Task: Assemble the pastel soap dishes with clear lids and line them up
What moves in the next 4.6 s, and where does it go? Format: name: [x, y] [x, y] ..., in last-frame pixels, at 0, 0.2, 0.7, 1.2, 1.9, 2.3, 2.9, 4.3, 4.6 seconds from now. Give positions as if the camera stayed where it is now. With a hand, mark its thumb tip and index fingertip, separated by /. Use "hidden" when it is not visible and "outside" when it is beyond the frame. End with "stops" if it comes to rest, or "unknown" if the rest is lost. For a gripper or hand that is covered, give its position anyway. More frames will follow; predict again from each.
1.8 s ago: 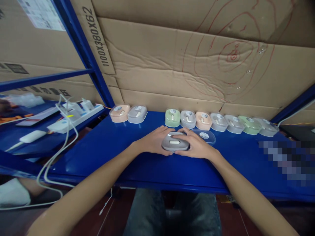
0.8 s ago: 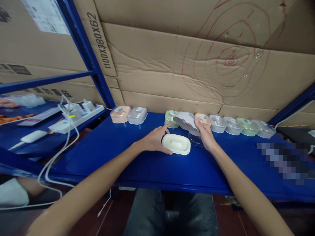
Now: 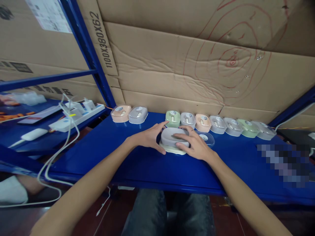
clear lid with sticker: [204, 138] [204, 138] [204, 138] [196, 136] [196, 138] [194, 130] [177, 139] stops
cream soap dish base: [174, 149] [174, 149] [173, 147] [174, 147] [171, 143] [174, 145] hidden hidden hidden
left hand: [165, 155]/[170, 121] [168, 154]/[173, 122] [171, 156]/[177, 136] [170, 157]/[175, 134] [169, 150]/[170, 133] [172, 153]/[174, 134] [174, 155]/[177, 128] [174, 155]/[176, 132] [174, 155]/[176, 131]
right hand: [176, 144]/[173, 136] [174, 149]/[172, 139] [173, 153]/[172, 143] [184, 139]/[187, 135] [195, 147]/[191, 136] [191, 136]/[190, 127] [177, 149]/[174, 134] [174, 151]/[171, 138] [175, 152]/[171, 138]

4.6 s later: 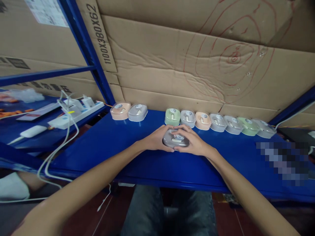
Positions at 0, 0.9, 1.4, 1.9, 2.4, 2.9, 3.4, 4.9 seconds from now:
lavender soap dish shell: [175, 140] [174, 140] [175, 141] [174, 141] [170, 138] [162, 133] [157, 119] [158, 116]
clear lid with sticker: [176, 138] [175, 138] [175, 137] [175, 138] [171, 135] [162, 131] [157, 116] [158, 112]
lavender soap dish shell: [138, 113] [138, 113] [138, 113] [138, 113] [138, 113] [138, 113] [138, 113] [143, 130]
clear lid with sticker: [138, 110] [138, 110] [138, 110] [138, 110] [138, 110] [138, 110] [138, 110] [143, 127]
left hand: [174, 152]/[176, 129] [172, 152]/[175, 131] [171, 153]/[174, 132] [172, 153]/[175, 129] [166, 144]/[173, 129] [163, 140]/[166, 130] [155, 126]/[160, 118] [155, 124]/[152, 128]
right hand: [174, 149]/[171, 136] [173, 152]/[169, 133] [173, 152]/[169, 133] [174, 150]/[169, 133] [174, 151]/[170, 130] [166, 155]/[170, 127] [165, 153]/[165, 131] [163, 153]/[165, 131]

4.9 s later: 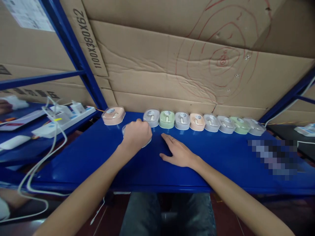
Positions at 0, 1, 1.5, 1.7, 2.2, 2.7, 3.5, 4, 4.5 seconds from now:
lavender soap dish shell: [137, 134] [173, 142] [173, 145] [172, 143] [166, 142] [165, 143] [171, 134] [172, 133] [164, 142]
clear lid with sticker: [137, 131] [173, 139] [174, 139] [179, 130] [191, 135] [190, 136] [198, 138] stops
cream soap dish base: hidden hidden hidden [172, 146] [166, 146] [166, 146] [170, 146] [170, 146] [167, 153]
left hand: [149, 127]/[146, 132] [173, 152]/[173, 128] [172, 156]/[169, 122] [171, 157]/[169, 123] [163, 157]/[166, 136] [160, 155]/[168, 136] [166, 155]/[168, 125] [164, 157]/[168, 129] [161, 157]/[166, 128]
right hand: [159, 157]/[160, 134] [174, 151]/[167, 132] [172, 141]/[168, 132] [178, 131]/[175, 127] [192, 143]/[187, 130] [183, 145]/[180, 129] [175, 132]/[172, 135] [175, 134]/[172, 134] [166, 152]/[160, 141]

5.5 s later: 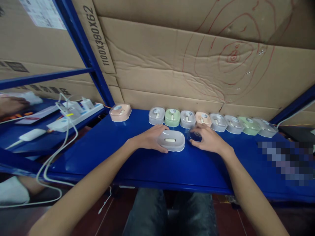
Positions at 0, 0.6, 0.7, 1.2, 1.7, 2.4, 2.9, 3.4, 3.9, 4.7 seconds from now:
lavender soap dish shell: [171, 140] [168, 140] [169, 140] [177, 141] [176, 140] [176, 140] [176, 140] [174, 141] [176, 140] [136, 126]
clear lid with sticker: [196, 136] [192, 135] [194, 131] [178, 138] [176, 138] [176, 138] [176, 138] [175, 138] [177, 137] [136, 123]
left hand: [168, 154]/[171, 134] [162, 151]/[167, 134] [164, 151]/[168, 134] [173, 152]/[175, 130] [172, 151]/[174, 130] [172, 151]/[174, 129] [172, 151]/[174, 131] [172, 152]/[175, 129] [171, 147]/[178, 131] [138, 133]/[137, 125]
right hand: [190, 139]/[189, 135] [191, 143]/[187, 128] [191, 138]/[188, 123] [178, 147]/[175, 128] [176, 147]/[173, 130] [176, 149]/[172, 130] [175, 149]/[171, 130] [176, 151]/[171, 131] [178, 151]/[177, 130] [174, 150]/[171, 133]

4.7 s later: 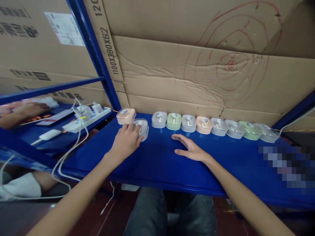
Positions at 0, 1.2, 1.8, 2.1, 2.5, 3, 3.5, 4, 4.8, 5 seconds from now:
lavender soap dish shell: [140, 129] [145, 118] stops
clear lid with sticker: [140, 126] [145, 115] stops
peach soap dish shell: [126, 117] [128, 115] [139, 138] [170, 146] [175, 143] [176, 143] [171, 141] [172, 141] [176, 134] [188, 121]
clear lid with sticker: [126, 114] [128, 112] [139, 135] [171, 143] [177, 139] [184, 131] [197, 139] stops
cream soap dish base: hidden hidden hidden hidden hidden [176, 147] [170, 144] [171, 145] [175, 144] [174, 137]
left hand: [141, 136]/[140, 128] [132, 117]/[131, 112] [139, 130]/[135, 134] [168, 142]/[166, 146] [178, 142]/[180, 131] [174, 155]/[175, 122] [167, 154]/[173, 138] [167, 152]/[174, 135] [172, 150]/[174, 119] [172, 147]/[173, 116]
right hand: [174, 152]/[171, 136] [173, 152]/[170, 139] [172, 151]/[170, 137] [169, 162]/[170, 133] [177, 154]/[174, 133] [185, 141]/[184, 127] [201, 151]/[197, 135] [180, 152]/[178, 130] [181, 137]/[178, 133] [196, 123]/[189, 129]

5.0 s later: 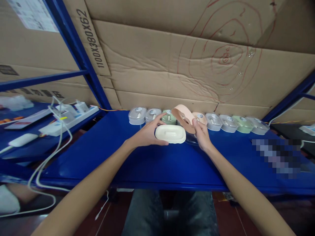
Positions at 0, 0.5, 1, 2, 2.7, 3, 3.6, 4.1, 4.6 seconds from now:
peach soap dish shell: [184, 118] [171, 135] [168, 140] hidden [173, 140] stops
clear lid with sticker: [193, 138] [193, 138] [193, 138] [190, 136] [175, 137] [172, 138] [172, 139] [169, 137] [168, 138]
cream soap dish base: [170, 134] [168, 144] [167, 143] hidden [175, 149] hidden hidden hidden hidden
left hand: [169, 145]/[167, 113] [167, 147]/[168, 117] [164, 154]/[172, 132] unknown
right hand: [193, 119]/[185, 126] [172, 146]/[169, 133] [168, 152]/[165, 138] [187, 145]/[182, 133] [176, 144]/[174, 129] [171, 148]/[168, 132] [170, 147]/[166, 132] [170, 149]/[167, 130] [170, 145]/[168, 131]

